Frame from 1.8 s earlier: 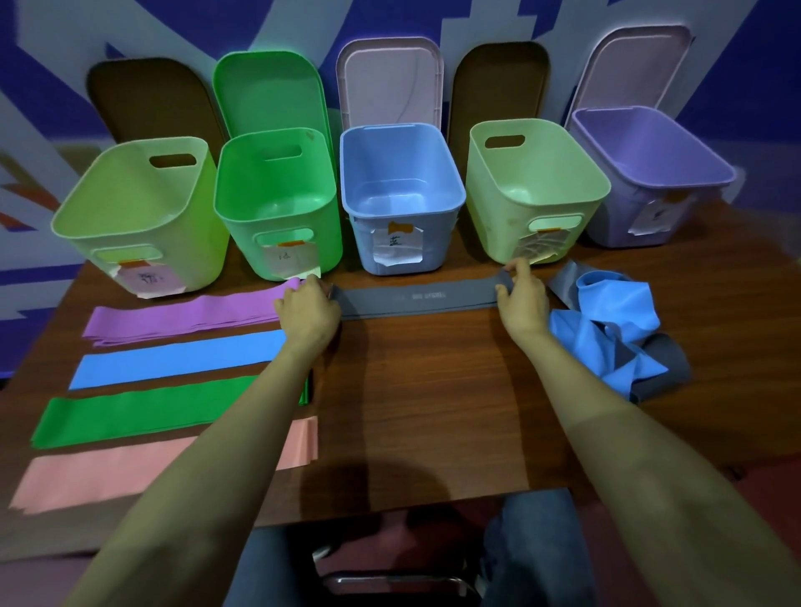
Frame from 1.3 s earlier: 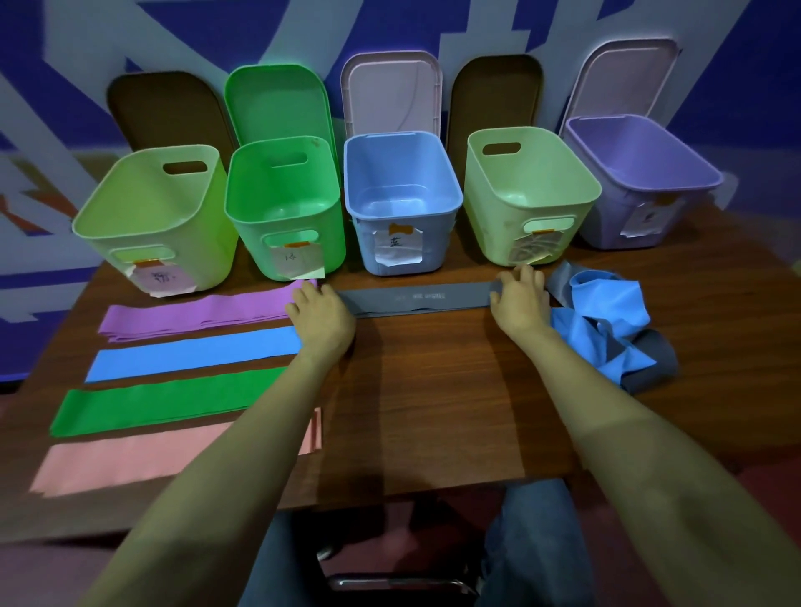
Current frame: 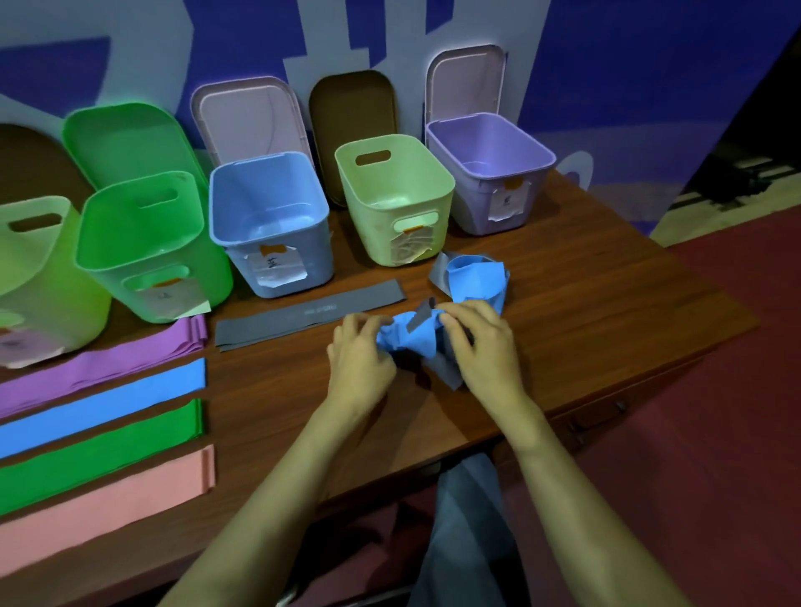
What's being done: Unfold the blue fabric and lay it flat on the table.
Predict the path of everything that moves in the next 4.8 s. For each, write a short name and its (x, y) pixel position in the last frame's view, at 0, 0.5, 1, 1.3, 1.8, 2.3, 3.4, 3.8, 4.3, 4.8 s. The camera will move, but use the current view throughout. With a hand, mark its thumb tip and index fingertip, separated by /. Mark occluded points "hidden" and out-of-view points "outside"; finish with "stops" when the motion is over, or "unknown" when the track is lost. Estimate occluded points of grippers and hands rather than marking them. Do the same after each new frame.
blue fabric band: (411, 334) (373, 363) (335, 357) (327, 379) (318, 372) (309, 377) (319, 374) (336, 368) (336, 325) (354, 355)
gray fabric band: (442, 357) (415, 384) (390, 376) (398, 379) (376, 401) (365, 374) (427, 334) stops
left hand: (383, 349)/(392, 323) (348, 361)/(351, 362) (327, 362)/(303, 346) (313, 350)/(321, 360) (286, 363)/(253, 366) (271, 340)/(277, 359) (273, 312)/(276, 330) (283, 353)/(282, 331) (255, 336)/(261, 322) (281, 341)/(272, 345)
right hand: (446, 313)/(439, 307) (418, 366)/(414, 361) (419, 349)/(405, 332) (355, 366)/(349, 351) (376, 345)/(366, 309) (389, 342)/(377, 321) (348, 325)/(339, 312) (344, 301)/(331, 299) (369, 262)/(346, 229) (407, 299)/(400, 298)

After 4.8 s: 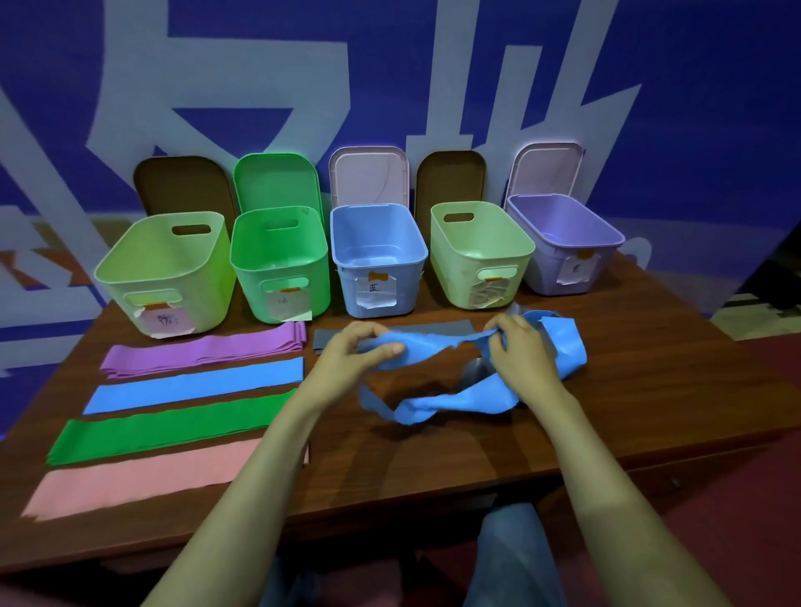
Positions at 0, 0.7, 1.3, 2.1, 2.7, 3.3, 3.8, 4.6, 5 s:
blue fabric band: (441, 373) (442, 383) (442, 366) (435, 411) (437, 427) (434, 424) (255, 364) (202, 383) (201, 384)
left hand: (400, 344)/(394, 345) (421, 381)/(412, 339) (383, 370)/(384, 380) (352, 387)/(348, 388) (356, 401)/(341, 392) (355, 405)/(345, 401) (160, 369)/(136, 363) (115, 384)/(85, 385) (174, 380)/(164, 376)
right hand: (498, 331)/(489, 330) (443, 343)/(439, 346) (520, 301)/(518, 310) (513, 371)/(513, 384) (526, 410)/(516, 392) (513, 412)/(512, 406) (357, 344)/(357, 341) (290, 365)/(301, 353) (296, 355)/(300, 343)

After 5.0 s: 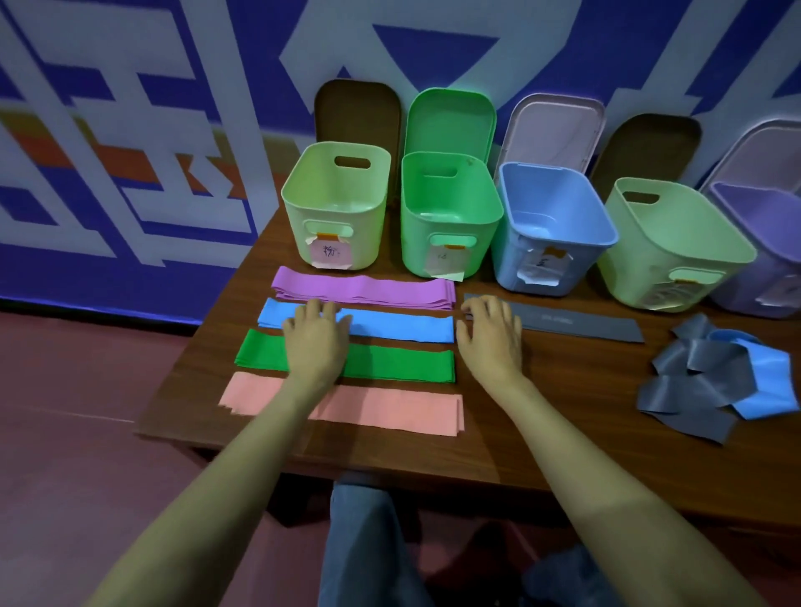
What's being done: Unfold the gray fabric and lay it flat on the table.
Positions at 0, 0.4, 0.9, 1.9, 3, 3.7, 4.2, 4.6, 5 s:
gray fabric band: (696, 384) (696, 384) (713, 384) (560, 385) (590, 413) (570, 314) (555, 314) (559, 316) (585, 320)
left hand: (344, 315)/(331, 308) (589, 397)/(582, 388) (682, 410)/(664, 369) (532, 404)/(513, 390) (494, 385)/(494, 369) (477, 287)/(469, 278) (469, 300)/(462, 290) (471, 305)/(464, 303) (649, 375)/(640, 352)
right hand: (462, 318)/(465, 306) (656, 405)/(653, 392) (701, 429)/(722, 399) (616, 350)/(609, 349) (684, 418)/(679, 406) (653, 320)/(656, 306) (635, 322)/(634, 302) (625, 323)/(628, 315) (720, 377)/(721, 361)

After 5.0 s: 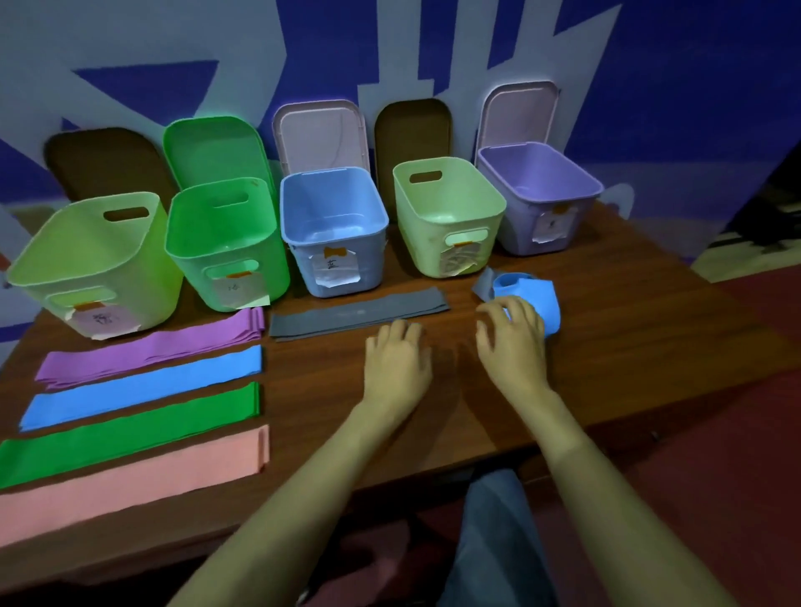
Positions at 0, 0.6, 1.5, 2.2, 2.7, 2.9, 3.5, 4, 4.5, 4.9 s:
gray fabric band: (484, 284) (484, 284) (436, 325) (378, 342) (385, 334) (385, 366) (387, 367) (361, 342) (371, 353) (367, 358)
blue fabric band: (532, 300) (530, 300) (414, 363) (359, 402) (341, 369) (345, 398) (408, 402) (401, 384) (407, 395) (411, 388)
left hand: (425, 343)/(419, 324) (518, 310)/(494, 277) (408, 341)/(403, 350) (337, 370)/(351, 378) (301, 299)/(299, 314) (341, 313)/(331, 333) (361, 363)/(348, 358) (331, 326)/(340, 327) (335, 331)/(336, 344) (344, 373)/(296, 342)
right hand: (484, 324)/(483, 310) (552, 315)/(560, 296) (441, 345)/(446, 331) (392, 367)/(389, 363) (430, 324)/(427, 319) (418, 333)/(419, 329) (444, 347)/(425, 338) (432, 335)/(431, 327) (459, 307)/(445, 297) (468, 321)/(471, 301)

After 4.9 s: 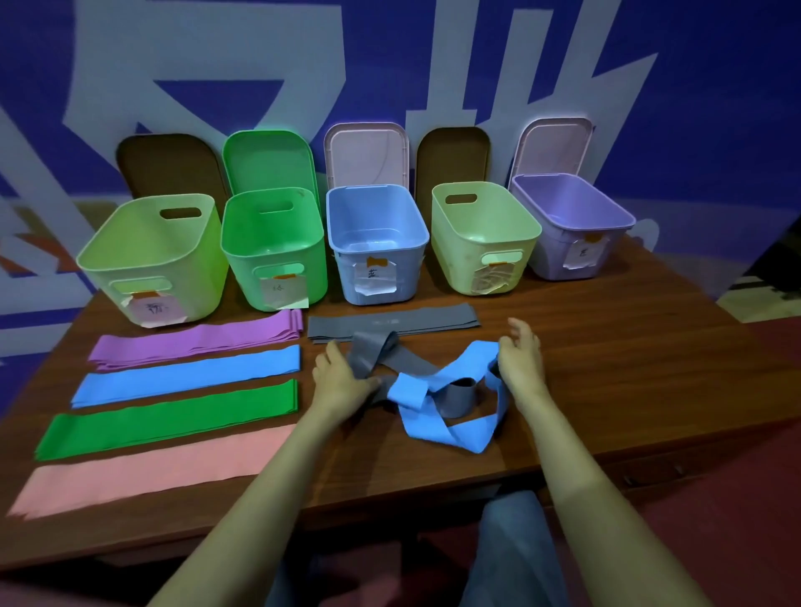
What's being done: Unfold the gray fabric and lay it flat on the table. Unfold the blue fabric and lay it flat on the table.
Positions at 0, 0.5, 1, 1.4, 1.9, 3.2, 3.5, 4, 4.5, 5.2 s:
gray fabric band: (398, 367) (396, 369) (402, 360) (409, 405) (399, 392) (429, 386) (401, 313) (392, 321) stops
blue fabric band: (453, 395) (448, 419) (506, 363) (508, 396) (508, 396) (508, 396) (508, 396) (508, 396) (508, 396) (517, 398)
left hand: (381, 378)/(335, 345) (400, 392)/(391, 384) (362, 352)/(361, 335) (386, 446)/(406, 409) (386, 414)/(368, 362) (359, 407)/(359, 399) (315, 312)/(302, 300) (322, 325)/(308, 314) (317, 330)/(317, 323) (499, 424)/(483, 388)
right hand: (505, 338)/(507, 319) (431, 392)/(427, 364) (556, 311)/(547, 290) (437, 368)/(429, 354) (422, 343)/(423, 336) (529, 374)/(522, 367) (494, 304)/(502, 289) (467, 309)/(468, 299) (465, 315)/(464, 304) (522, 412)/(533, 389)

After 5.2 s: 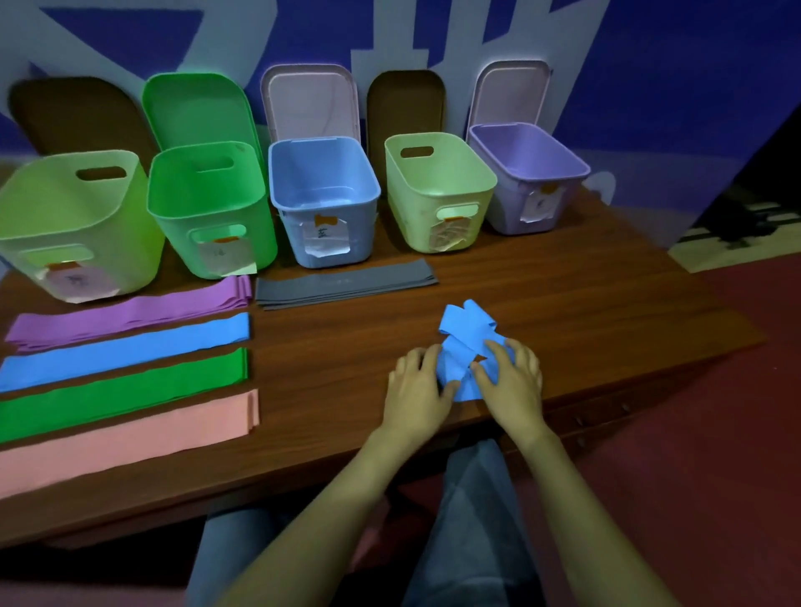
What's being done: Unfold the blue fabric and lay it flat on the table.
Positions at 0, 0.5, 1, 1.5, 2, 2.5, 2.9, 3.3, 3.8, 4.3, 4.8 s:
blue fabric band: (469, 350) (377, 372) (370, 387) (374, 387) (365, 377) (449, 369) (447, 363) (328, 381) (102, 353) (96, 351) (89, 353)
left hand: (454, 378)/(438, 344) (328, 368)/(334, 342) (351, 385)/(328, 391) (315, 405)/(315, 365) (341, 421)/(286, 386) (377, 385)/(351, 374) (364, 383)/(355, 388) (221, 383)/(207, 373) outside outside (7, 374)/outside
right hand: (477, 365)/(488, 342) (412, 361)/(422, 333) (397, 377)/(402, 356) (444, 362)/(440, 356) (428, 316)/(430, 322) (537, 335)/(535, 329) (531, 338)/(525, 329) (452, 364)/(449, 359) (249, 319)/(247, 316) (231, 320)/(243, 307) (222, 327)/(225, 317)

